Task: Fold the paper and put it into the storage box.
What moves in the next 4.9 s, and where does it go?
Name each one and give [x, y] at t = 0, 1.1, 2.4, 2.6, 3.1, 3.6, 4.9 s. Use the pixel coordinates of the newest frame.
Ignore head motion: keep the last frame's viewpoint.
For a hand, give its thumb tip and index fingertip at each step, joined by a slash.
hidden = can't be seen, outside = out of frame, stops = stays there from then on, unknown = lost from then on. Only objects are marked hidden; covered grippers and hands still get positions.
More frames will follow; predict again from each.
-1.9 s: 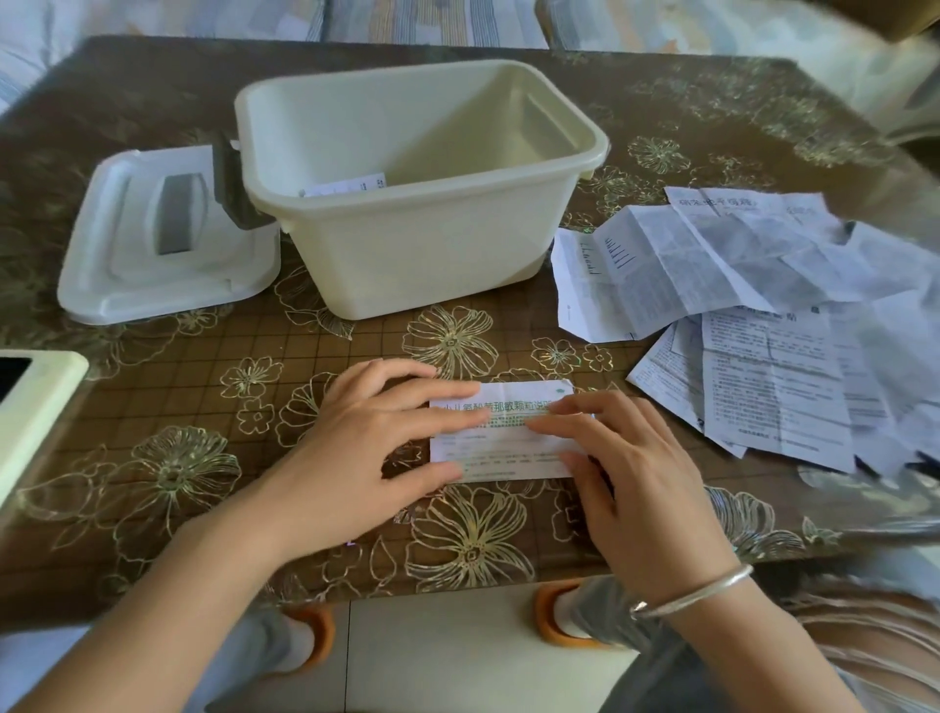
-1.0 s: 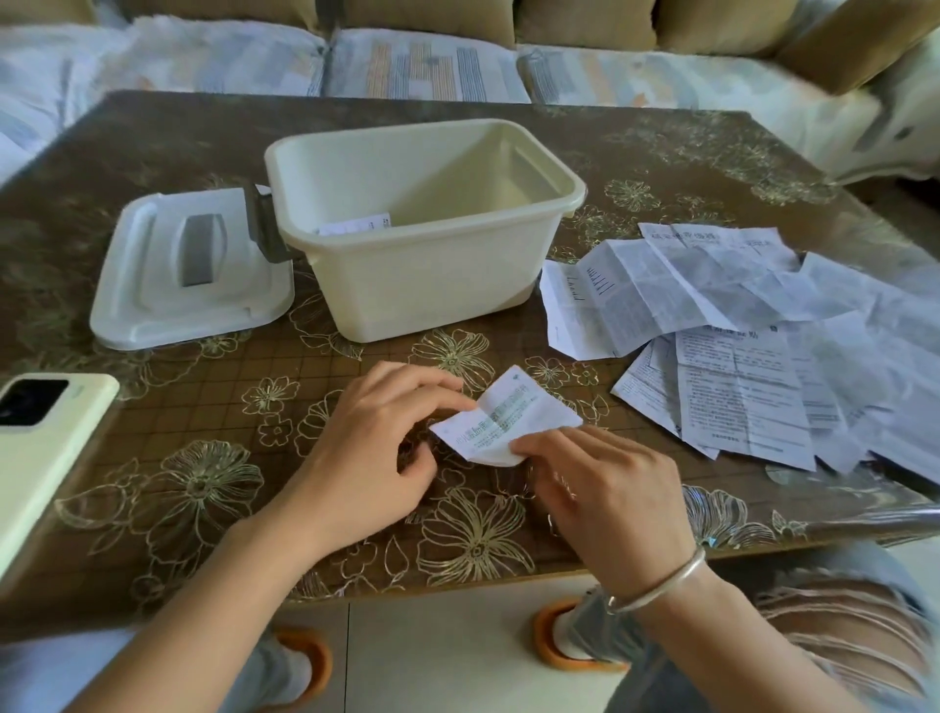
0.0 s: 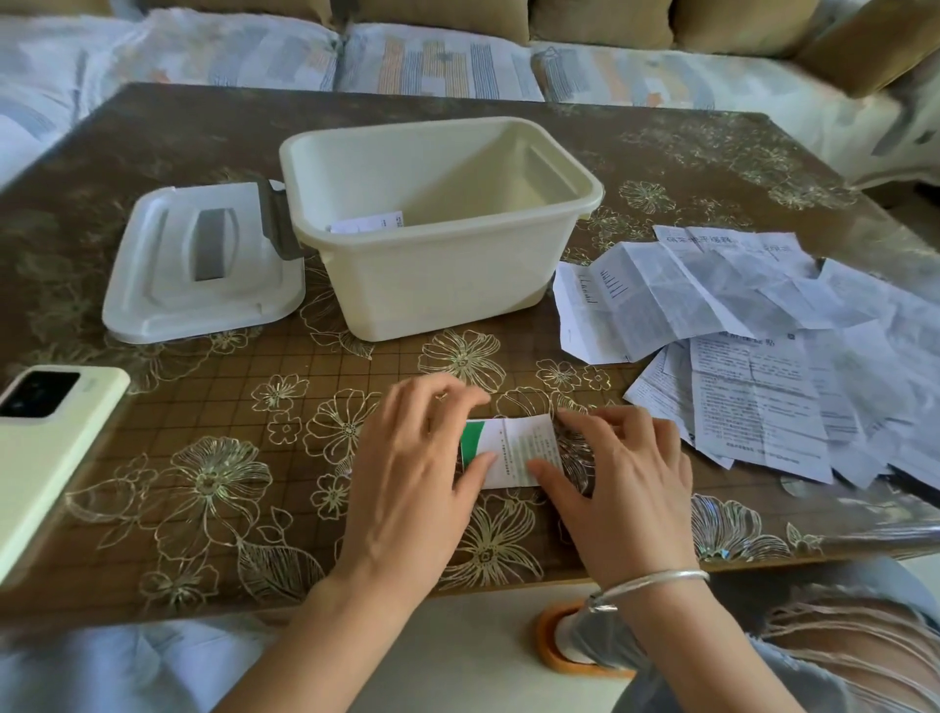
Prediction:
white leaflet with green print: [510, 451] [509, 461] [499, 456] [495, 457] [496, 460] [502, 462] [459, 286]
folded white printed leaflet: hidden hidden hidden hidden hidden [376, 228] [393, 252]
left hand: [489, 456]/[477, 403] [460, 469]/[486, 448] [483, 445]/[466, 456] [479, 458]/[470, 428] [469, 448]/[467, 441] [497, 434]/[484, 423] [389, 258]/[360, 202]
right hand: [528, 458]/[561, 408] [551, 454]/[500, 442] [514, 442]/[540, 468] [506, 450]/[546, 465] [487, 445]/[486, 416] [483, 443]/[475, 427] [443, 284]/[447, 281]

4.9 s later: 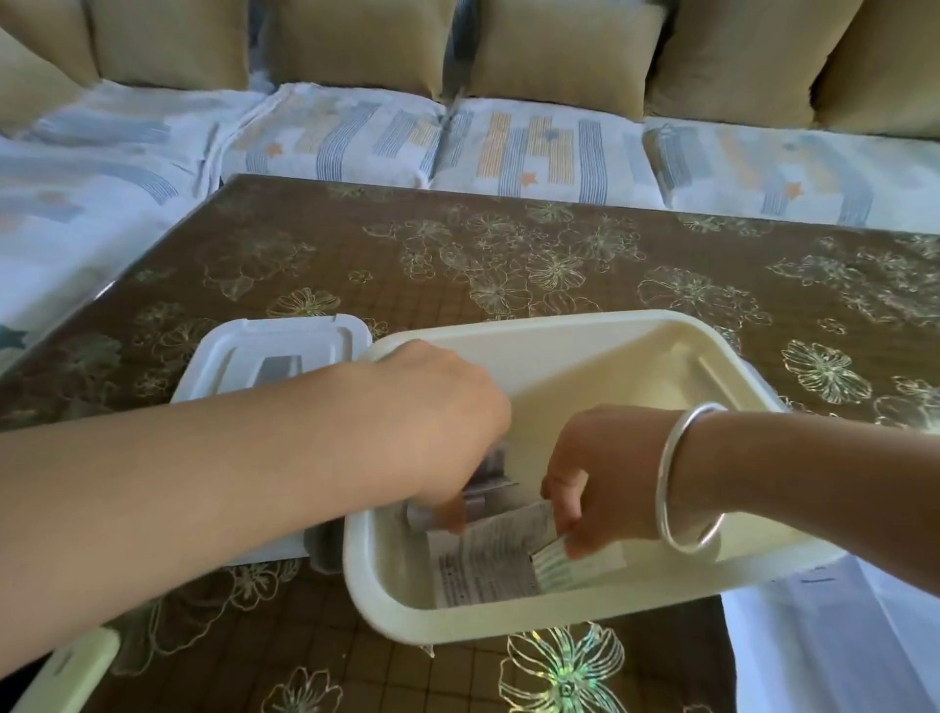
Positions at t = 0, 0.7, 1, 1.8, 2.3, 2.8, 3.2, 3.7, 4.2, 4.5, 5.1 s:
white leaflet with green print: [573, 562] [571, 540] [535, 566] [504, 565] [461, 503] [434, 463] [437, 461] [441, 489] [446, 515] [462, 546] hidden
folded white printed leaflet: [489, 556] [467, 535] [464, 513] [452, 484] [421, 483] [421, 445] [462, 471] stops
left hand: [476, 504]/[449, 447] [452, 448]/[464, 460] [452, 478]/[443, 447] [449, 455]/[440, 440] [427, 422]/[432, 423] [456, 303]/[450, 310] [434, 330]/[409, 329] [428, 328]/[409, 329] [431, 323]/[411, 327] [585, 363]/[561, 362] outside
right hand: [549, 556]/[555, 542] [551, 527]/[567, 524] [513, 551]/[511, 540] [508, 560]/[528, 570] [454, 465]/[454, 461] [427, 431]/[430, 421] [439, 422]/[450, 415] [446, 447]/[468, 439] [453, 471]/[459, 456] [586, 413]/[597, 422] outside

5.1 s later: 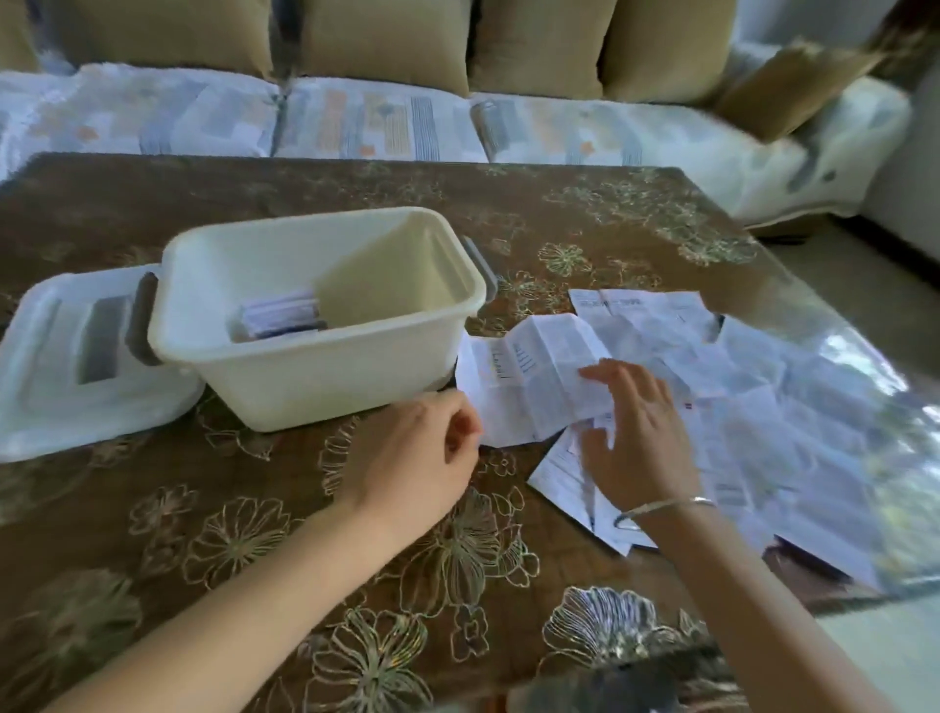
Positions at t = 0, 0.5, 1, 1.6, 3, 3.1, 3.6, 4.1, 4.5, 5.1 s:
white leaflet with bold black title: [654, 478] [590, 499] [438, 519] [409, 513] [396, 528] [390, 527] [401, 506] [402, 543] [409, 548] [405, 539]
left hand: [483, 425]/[483, 428] [536, 500]/[546, 458] [376, 515]/[413, 509] [346, 561]/[344, 542] [328, 532]/[362, 519] [313, 505]/[352, 493] [315, 541]/[354, 499] [354, 606]/[354, 598] [355, 603]/[360, 586] [380, 569]/[361, 515]
right hand: [590, 427]/[586, 379] [543, 555]/[578, 473] [476, 528]/[503, 465] [420, 538]/[424, 541] [374, 586]/[383, 551] [372, 576]/[381, 547] [411, 536]/[404, 544] [433, 563]/[426, 560] [439, 565]/[425, 559] [427, 530]/[439, 518]

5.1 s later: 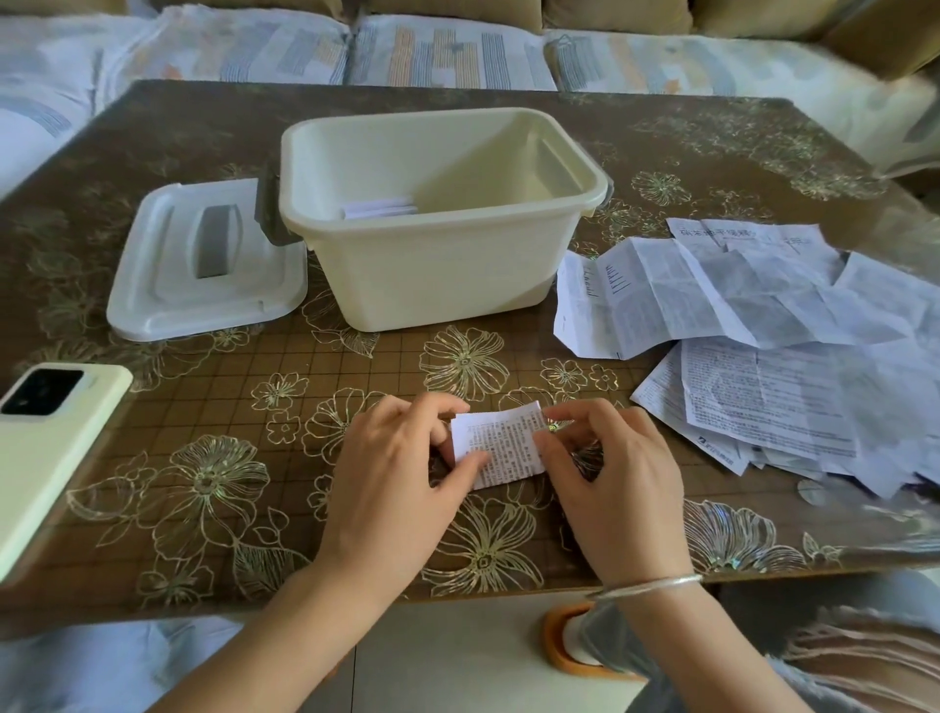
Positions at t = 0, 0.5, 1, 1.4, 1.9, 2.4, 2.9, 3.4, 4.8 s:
white leaflet with bold black title: [499, 445] [501, 448] [511, 458] [519, 442] [516, 452] [509, 449] [512, 449] [511, 424] [428, 244]
left hand: [489, 458]/[467, 410] [484, 456]/[482, 429] [522, 474]/[492, 451] [513, 477]/[508, 456] [499, 461]/[493, 453] [490, 450]/[478, 417] [507, 432]/[500, 408] [507, 415]/[503, 405] unknown
right hand: [535, 428]/[546, 418] [540, 437]/[546, 397] [502, 431]/[529, 419] [538, 428]/[537, 434] [528, 455]/[557, 483] [510, 420]/[550, 422] [512, 443]/[518, 407] [506, 429]/[521, 415] [414, 231]/[412, 265]

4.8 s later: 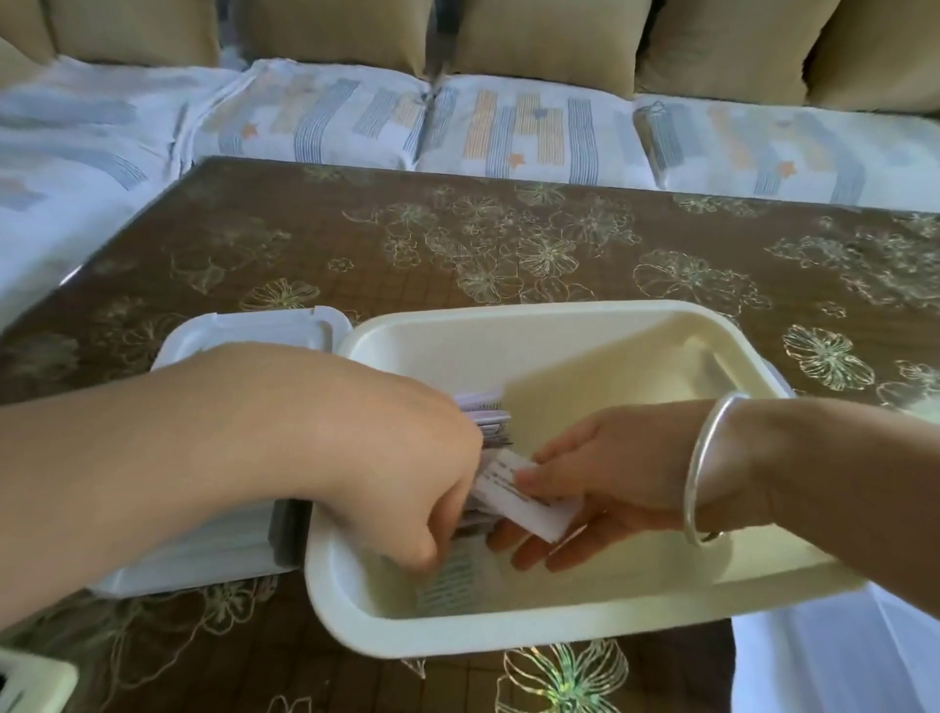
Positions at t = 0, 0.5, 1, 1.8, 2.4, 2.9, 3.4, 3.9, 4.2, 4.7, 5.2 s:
white leaflet with green print: hidden hidden [418, 496] [429, 495] [406, 479] [437, 501] [407, 469] [400, 464] [403, 467] [407, 469] [429, 531]
white leaflet with bold black title: [526, 494] [551, 538] [461, 534] [444, 519] [417, 499] [447, 527] [420, 491] [413, 488] [420, 500] [419, 518] [423, 583]
right hand: [508, 481]/[498, 515] [517, 528]/[524, 530] [457, 530]/[447, 527] [426, 503]/[417, 468] [407, 458]/[415, 445] [440, 518]/[459, 506] [410, 477]/[403, 445] [398, 453]/[425, 431] [411, 456]/[426, 434] [404, 497]/[419, 447] [512, 430]/[524, 427]

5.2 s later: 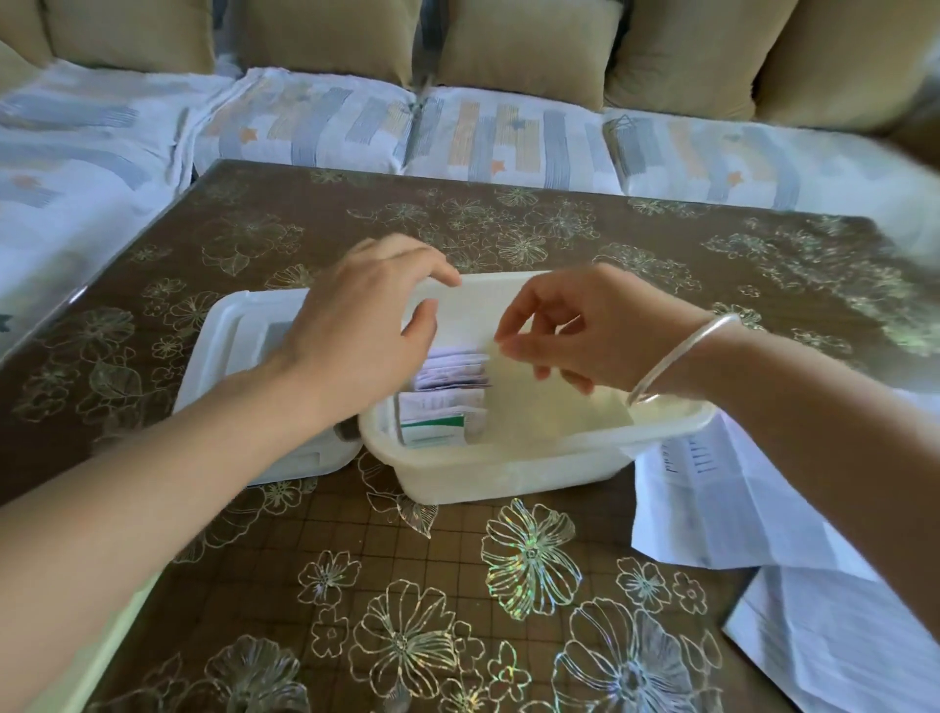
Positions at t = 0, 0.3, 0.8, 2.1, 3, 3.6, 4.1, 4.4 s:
white leaflet with dense small text: [844, 647] [844, 647] [840, 621] [568, 639] [557, 644] [576, 611] [566, 640] [557, 618]
left hand: [425, 296]/[455, 274] [645, 403]/[682, 418] [727, 647]/[768, 657] [531, 712]/outside outside/[550, 686] outside/[551, 670] outside [520, 706]/[505, 697]
right hand: [495, 344]/[502, 344] [773, 453]/[781, 461] [780, 670]/[830, 614] outside/[678, 650] outside outside/[555, 710] outside [617, 693]/[635, 662]

